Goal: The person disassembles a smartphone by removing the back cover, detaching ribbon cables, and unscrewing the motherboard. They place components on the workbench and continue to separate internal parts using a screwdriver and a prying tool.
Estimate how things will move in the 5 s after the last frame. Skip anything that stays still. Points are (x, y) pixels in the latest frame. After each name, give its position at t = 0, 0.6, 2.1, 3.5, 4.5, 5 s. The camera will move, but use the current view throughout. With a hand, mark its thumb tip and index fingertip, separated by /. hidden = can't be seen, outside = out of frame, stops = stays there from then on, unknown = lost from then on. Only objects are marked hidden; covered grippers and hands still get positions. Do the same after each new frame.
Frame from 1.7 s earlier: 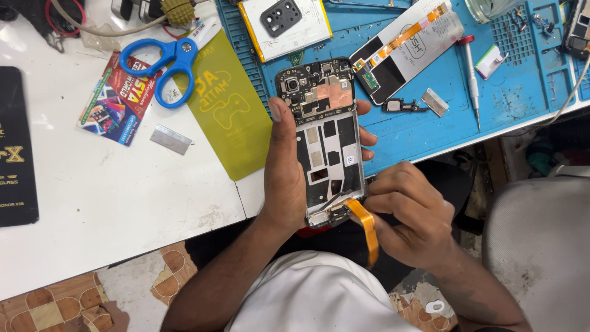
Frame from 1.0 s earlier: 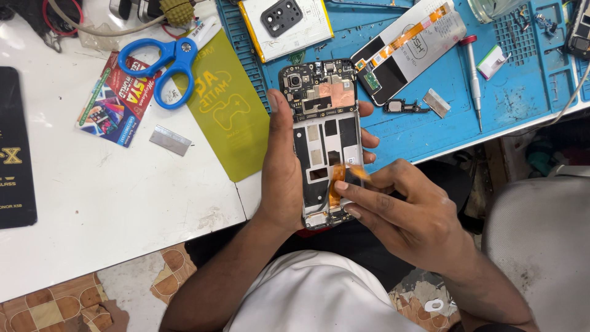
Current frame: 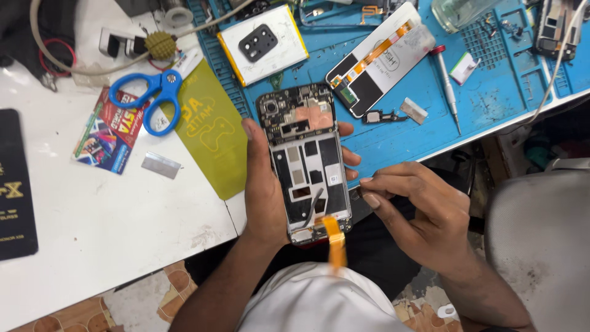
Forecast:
opened smartphone chassis: (305, 163) (312, 177) (324, 173) (309, 170) (303, 184) (302, 186)
small circuit board with orange ribbon cable: (330, 225) (329, 231) (358, 207) (345, 216) (315, 242) (314, 245)
short thin dark strip: (313, 206) (315, 216) hidden (326, 205) (307, 222) (305, 225)
left hand: (242, 127)/(331, 118) (297, 161)/(336, 147) (328, 218)/(326, 124) (258, 174)/(326, 129) (234, 158)/(331, 154) (234, 156)/(332, 154)
right hand: (366, 194)/(372, 180) (364, 146)/(366, 127) (334, 125)/(342, 117) (339, 120)/(340, 118) (344, 153)/(341, 157) (357, 152)/(346, 161)

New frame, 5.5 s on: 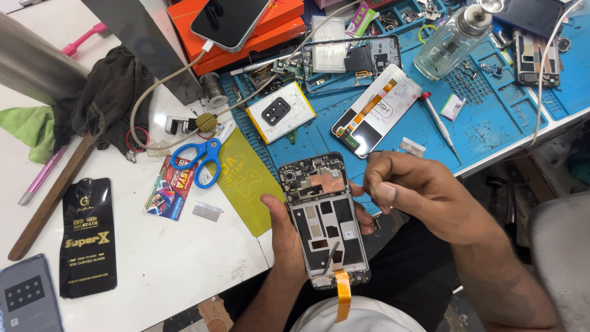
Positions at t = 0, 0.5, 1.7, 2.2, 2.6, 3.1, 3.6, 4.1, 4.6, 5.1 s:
opened smartphone chassis: (324, 220) (314, 211) (315, 207) (322, 204) (329, 201) (350, 195) stops
small circuit board with orange ribbon cable: (341, 275) (337, 266) (348, 258) (357, 253) (362, 250) (350, 247) (348, 244) (349, 249) (340, 245) (339, 244)
thin black antenna wire: hidden (398, 256) (387, 273) (379, 193) (383, 185) (400, 183) (399, 181) (394, 180) (397, 181) (400, 178)
short thin dark strip: (332, 255) (326, 246) (332, 241) (338, 237) (346, 234) (356, 224) (355, 221) (352, 221) (353, 220) (357, 218)
left hand: (261, 198)/(341, 179) (246, 194)/(324, 167) (252, 189)/(328, 161) (260, 186)/(331, 157) (275, 180)/(351, 163) (303, 163)/(369, 162) (297, 159)/(365, 157) (293, 161)/(360, 157) (296, 155)/(363, 158) (299, 157)/(365, 161)
right hand: (381, 189)/(376, 199) (446, 260)/(439, 265) (501, 299)/(485, 307) (429, 208)/(440, 201) (384, 283)/(368, 267) (383, 277)/(357, 259) (378, 273)/(355, 258) (376, 276)/(356, 261) (378, 275)/(352, 254) (391, 272)/(365, 253)

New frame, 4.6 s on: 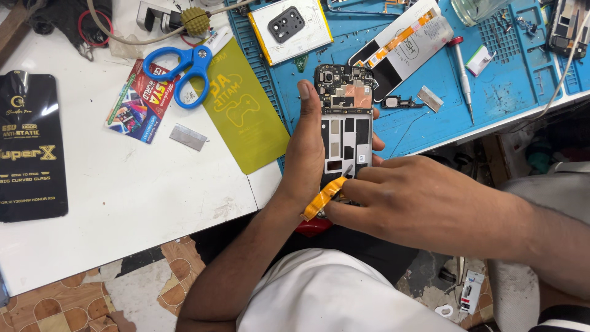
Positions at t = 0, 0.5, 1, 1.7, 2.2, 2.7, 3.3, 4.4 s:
opened smartphone chassis: (346, 139) (347, 140) (343, 140) (323, 145) (320, 145) (321, 144) (330, 112) (357, 70)
small circuit board with orange ribbon cable: (330, 195) (329, 194) (333, 197) (332, 204) (331, 204) (331, 202) (343, 170) (362, 107)
thin black antenna wire: (405, 134) (407, 131) (394, 130) (379, 137) (377, 138) (375, 134) hidden hidden
short thin dark strip: (348, 171) (353, 170) (350, 169) (333, 174) (332, 175) (330, 173) (339, 146) hidden
left hand: (299, 88)/(369, 105) (301, 91)/(370, 110) (293, 88)/(362, 101) (258, 99)/(349, 104) (257, 99)/(347, 105) (257, 97)/(344, 96) (328, 170)/(285, 87) (359, 118)/(364, 110)
right hand: (362, 228)/(341, 205) (376, 226)/(352, 206) (363, 234)/(352, 203) (338, 226)/(371, 196) (339, 226)/(366, 197) (385, 195)/(364, 175) (404, 128)/(335, 103) (378, 52)/(341, 53)

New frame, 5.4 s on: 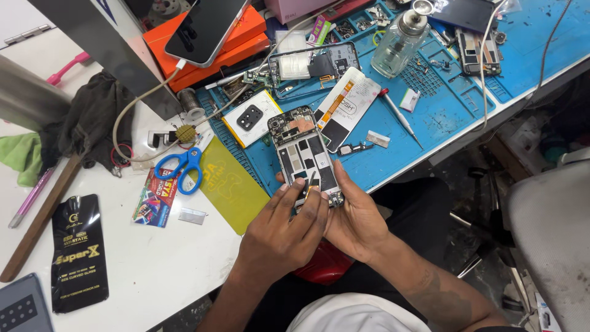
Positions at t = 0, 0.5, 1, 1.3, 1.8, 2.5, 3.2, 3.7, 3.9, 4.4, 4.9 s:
opened smartphone chassis: (305, 157) (305, 159) (304, 160) (304, 159) (308, 159) (308, 161) (306, 163) (311, 160) (314, 160) (307, 168) (313, 174)
small circuit board with orange ribbon cable: (320, 194) (318, 197) (320, 201) (320, 202) (322, 207) (323, 208) (317, 208) (305, 203) (294, 209) (287, 192) (299, 185)
short thin dark strip: (313, 177) (313, 178) (315, 182) (315, 184) (317, 187) hidden hidden (316, 190) (316, 190) (314, 189) hidden
left hand: (322, 213)/(321, 195) (315, 213)/(315, 195) (313, 203)/(310, 194) (314, 203)/(310, 194) (322, 224)/(315, 203) (317, 224)/(315, 202) (313, 209)/(305, 188) (306, 207)/(298, 196) (298, 212)/(290, 203) (289, 203)/(284, 192) (299, 205)/(299, 187)
right hand: (340, 164)/(305, 159) (340, 165)/(302, 159) (349, 164)/(304, 163) (349, 166)/(305, 164) (356, 173)/(304, 172) (356, 183)/(307, 177) (351, 184)/(306, 184) (359, 181)/(307, 175) (357, 183)/(307, 173) (330, 178)/(308, 161) (324, 189)/(328, 152)

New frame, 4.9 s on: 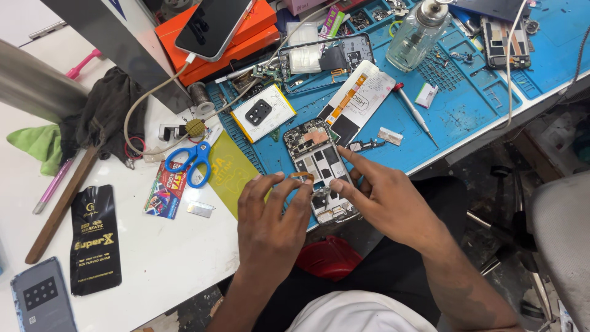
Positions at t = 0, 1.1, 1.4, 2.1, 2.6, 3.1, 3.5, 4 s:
small circuit board with orange ribbon cable: (308, 181) (318, 174) (316, 175) (321, 184) (271, 114) (277, 113) (272, 118) (272, 118)
left hand: (307, 200)/(307, 183) (317, 202)/(324, 180) (319, 203)/(324, 181) (325, 207)/(329, 185) (351, 181)/(337, 169) (379, 145)/(366, 143) (368, 177)/(352, 166) (332, 194)/(326, 179)
right hand: (333, 186)/(338, 147) (348, 195)/(341, 177) (357, 206)/(351, 186) (357, 196)/(347, 190) (347, 94)/(343, 99) (332, 74)/(341, 75) (362, 97)/(364, 96) (366, 138)/(370, 135)

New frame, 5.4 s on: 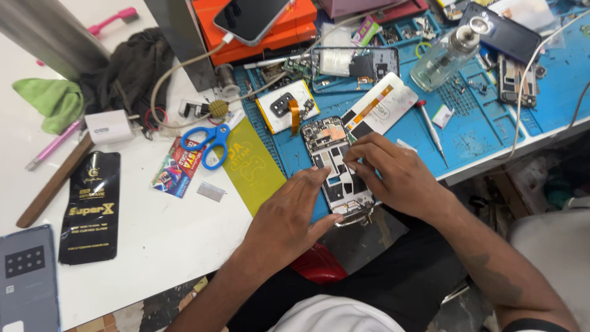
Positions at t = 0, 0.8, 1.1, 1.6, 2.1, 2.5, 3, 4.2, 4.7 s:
short thin dark strip: (342, 188) (295, 180) (270, 148) (219, 84) (154, 1) (137, 21) outside hidden hidden
left hand: (338, 219)/(324, 170) (287, 177)/(285, 172) (196, 88)/(195, 85) outside outside outside (199, 56)/(173, 44) (313, 186)/(313, 164) (327, 220)/(334, 208)
right hand: (353, 169)/(349, 158) (353, 173)/(349, 168) (366, 152)/(361, 149) (359, 146)/(354, 146) (357, 149)/(352, 150) (357, 149)/(352, 149) (355, 150)/(350, 150) (353, 195)/(357, 174) (360, 191)/(363, 173)

